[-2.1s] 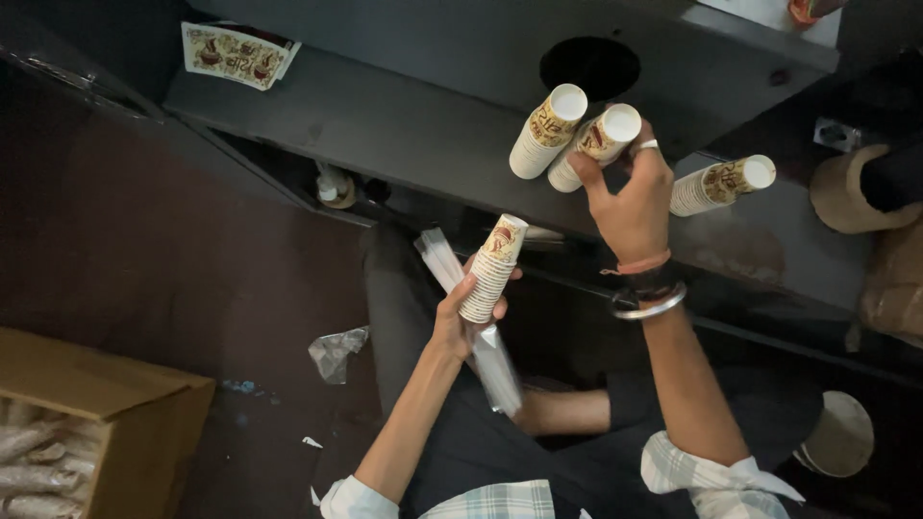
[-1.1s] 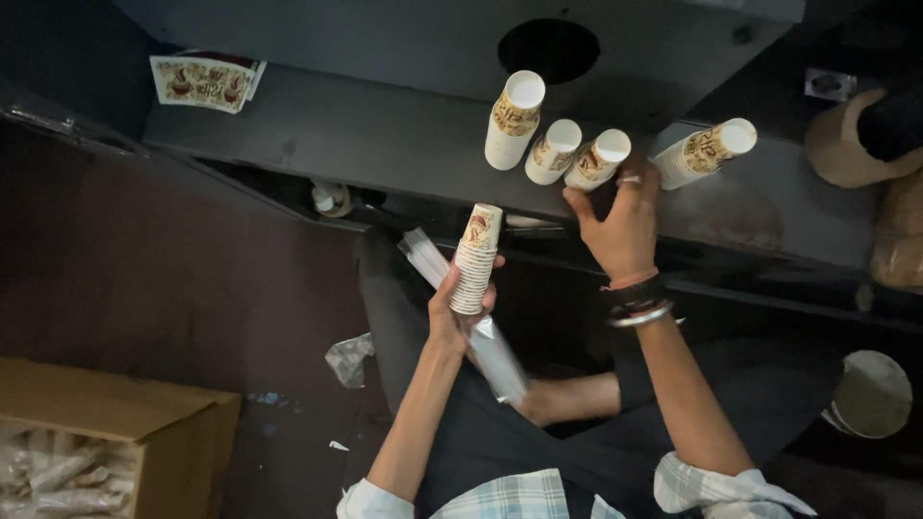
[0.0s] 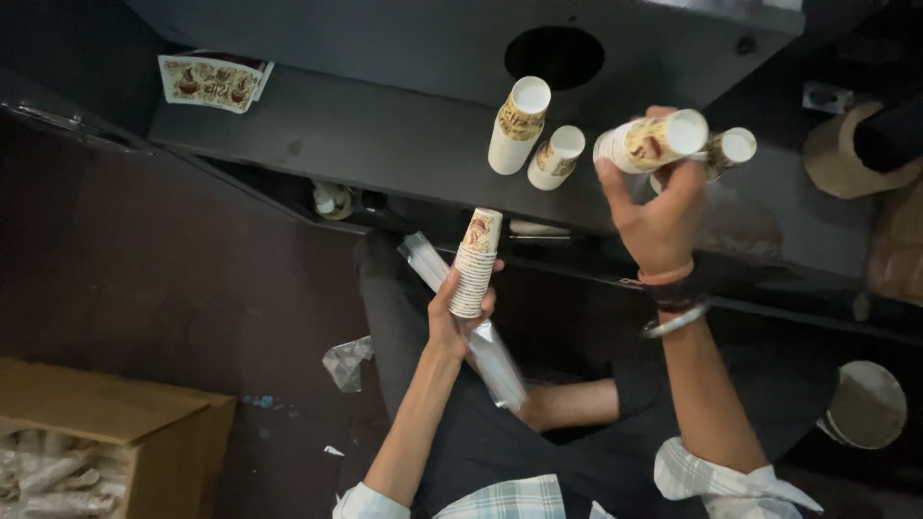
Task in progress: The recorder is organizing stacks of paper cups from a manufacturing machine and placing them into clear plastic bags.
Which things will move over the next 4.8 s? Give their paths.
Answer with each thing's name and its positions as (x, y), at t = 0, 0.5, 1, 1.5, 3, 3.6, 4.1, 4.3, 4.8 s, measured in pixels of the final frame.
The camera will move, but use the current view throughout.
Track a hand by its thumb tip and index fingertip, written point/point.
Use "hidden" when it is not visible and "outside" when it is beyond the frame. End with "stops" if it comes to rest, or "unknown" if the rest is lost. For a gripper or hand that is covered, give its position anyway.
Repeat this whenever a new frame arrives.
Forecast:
stack of printed paper cups: (652, 141) (563, 128) stops
stack of printed paper cups: (476, 262) (480, 264) (508, 298) (839, 140) (516, 282) (520, 285) (513, 279) (512, 282) (564, 291)
stack of printed paper cups: (717, 154) (717, 154) (717, 154) (717, 154) (608, 148) (594, 138) (594, 138) (603, 138) (609, 144)
bundle of clear plastic bags: (469, 323) (473, 323) (490, 341) (492, 326) (491, 336) (493, 337) (492, 332) (492, 336) (507, 352)
left hand: (451, 271)/(479, 250) (457, 271)/(486, 250) (481, 265)/(525, 274) (499, 271)/(526, 272) (496, 275)/(525, 274) (502, 285)/(522, 272) (493, 276)/(521, 267) (490, 274)/(521, 272) (506, 286)/(548, 296)
right hand: (593, 168)/(650, 117) (545, 188)/(592, 146) (492, 309)/(524, 268) (727, 159)/(798, 126) (579, 179)/(618, 148) (544, 275)/(566, 235) (604, 130)/(693, 61) (571, 181)/(648, 125) (544, 303)/(552, 273)

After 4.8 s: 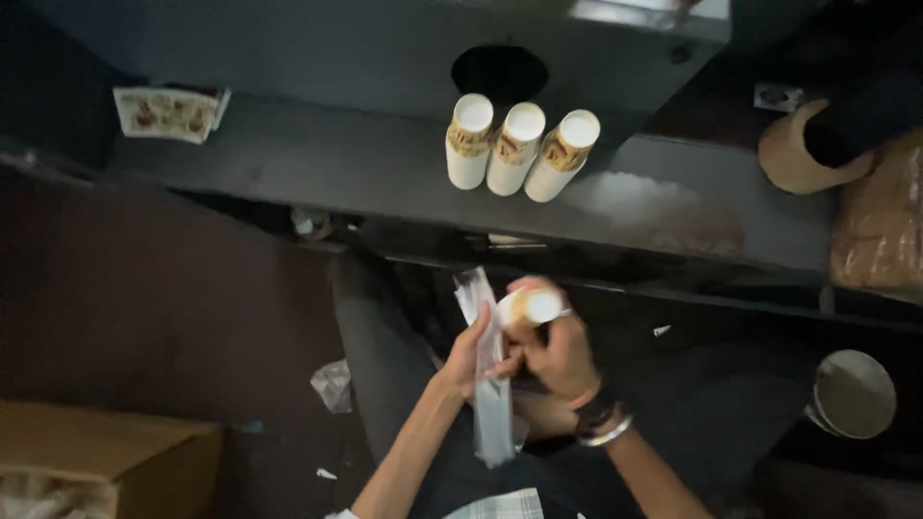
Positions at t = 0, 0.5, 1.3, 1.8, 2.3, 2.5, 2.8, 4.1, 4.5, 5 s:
stack of printed paper cups: (528, 307) (685, 150) stops
bundle of clear plastic bags: (487, 366) (476, 363) (497, 357) (494, 351) (486, 349) (491, 354) (504, 351) (485, 346) stops
single clear plastic bag: hidden hidden hidden hidden (521, 330) (534, 344) (568, 347) (525, 358) (502, 394) (536, 391)
left hand: (483, 301)/(526, 307) (483, 308)/(499, 289) (531, 354)/(520, 326) (522, 332)/(511, 307) (493, 339)/(511, 328) (513, 336)/(521, 336) (534, 341)/(535, 350) (510, 319)/(509, 321) (511, 325)/(510, 332) (516, 353)/(516, 348)
right hand: (516, 317)/(524, 286) (638, 199)/(712, 170) (519, 317)/(521, 313) (524, 319)/(522, 324) (540, 310)/(537, 317) (565, 302)/(556, 297) (621, 297)/(613, 292) (536, 311)/(520, 320) (527, 327)/(523, 344) (557, 355)/(546, 364)

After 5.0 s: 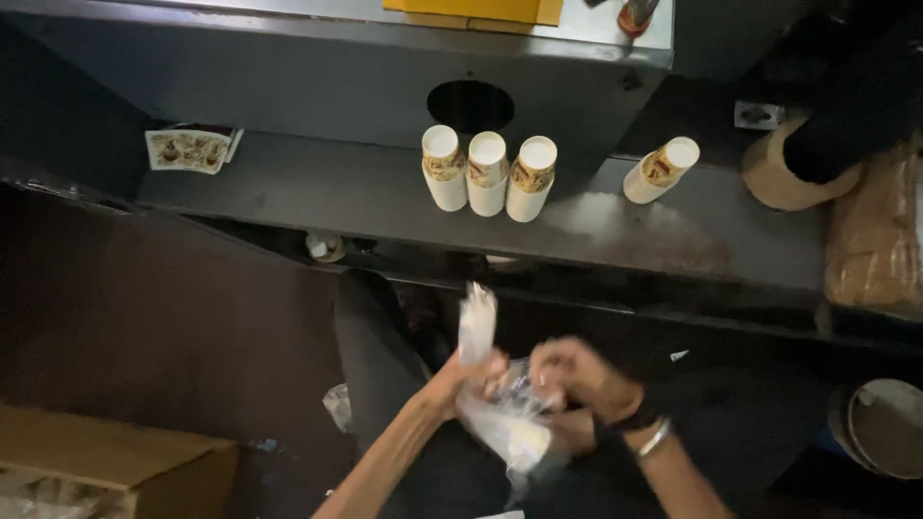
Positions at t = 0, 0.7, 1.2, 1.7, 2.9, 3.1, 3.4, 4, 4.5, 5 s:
stack of printed paper cups: (531, 179) (534, 234) (491, 463) (495, 444) hidden hidden hidden hidden hidden hidden
bundle of clear plastic bags: (480, 368) (493, 312) (474, 386) (466, 394) (464, 369) (483, 388) (507, 402) (508, 399) (505, 389) (506, 387)
single clear plastic bag: (522, 411) (575, 198) (491, 452) (496, 435) hidden hidden hidden hidden hidden hidden
left hand: (504, 373)/(505, 369) (501, 262)/(501, 260) (506, 382)/(505, 384) (495, 383)/(499, 368) (475, 323)/(485, 319) (500, 341)/(502, 337) (527, 355)/(541, 363) (536, 361)/(532, 368) (515, 344)/(517, 365) (511, 339)/(519, 346)
right hand: (540, 375)/(532, 384) (531, 241)/(537, 223) (514, 401)/(496, 411) (503, 377)/(485, 368) (536, 325)/(527, 347) (549, 317)/(546, 336) (553, 310)/(521, 306) (548, 313)/(524, 307) stops

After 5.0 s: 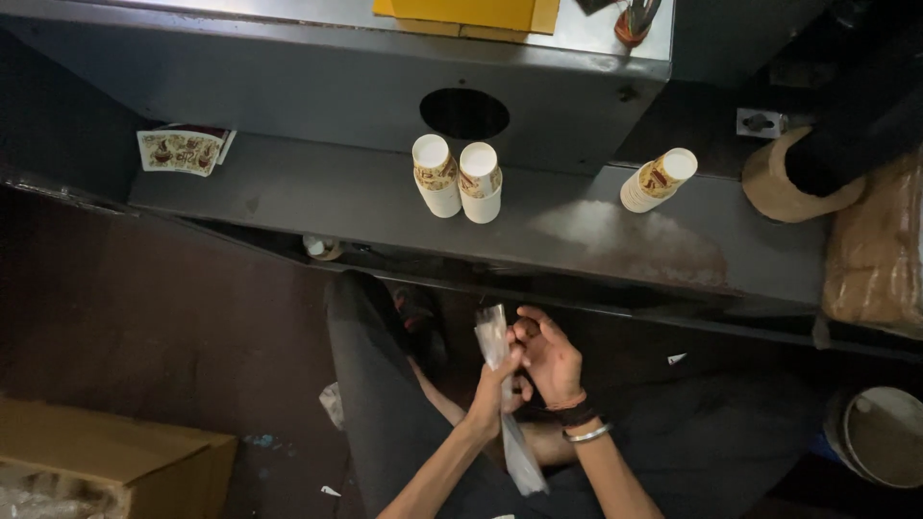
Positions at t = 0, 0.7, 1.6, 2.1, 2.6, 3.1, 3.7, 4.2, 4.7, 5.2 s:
bundle of clear plastic bags: (506, 396) (502, 389) (455, 364) (481, 370) (467, 373) (478, 372) (478, 374) (474, 372) (488, 397) (480, 377)
left hand: (512, 348)/(520, 354) (525, 362)/(520, 373) (453, 318)/(468, 314) (490, 327)/(505, 329) (480, 327)/(504, 334) (489, 328)/(509, 329) (491, 331)/(512, 332) (481, 325)/(502, 323) (506, 349)/(526, 372) (490, 327)/(515, 339)
right hand: (546, 325)/(521, 314) (537, 330)/(512, 322) (489, 358)/(474, 359) (482, 368)/(473, 358) (493, 369)/(482, 367) (482, 363)/(477, 353) (485, 365)/(478, 347) (495, 354)/(482, 360) (492, 394)/(481, 375) (495, 370)/(480, 358)

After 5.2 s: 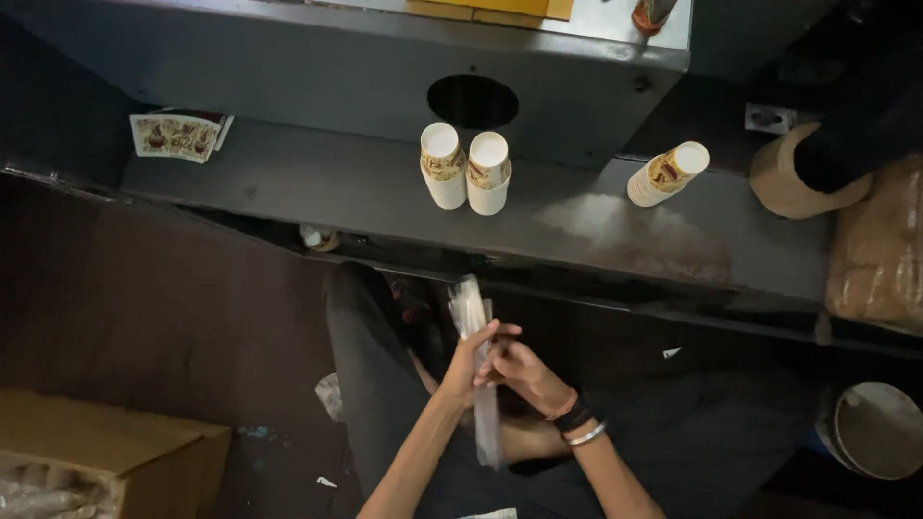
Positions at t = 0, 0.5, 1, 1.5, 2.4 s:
left hand: (491, 321)/(516, 333) (503, 330)/(502, 344) (502, 339)/(517, 362) (485, 317)/(500, 347) (491, 323)/(498, 366)
right hand: (495, 363)/(480, 351) (490, 358)/(486, 351) (501, 361)/(471, 345) (501, 351)/(485, 326) (508, 338)/(479, 338)

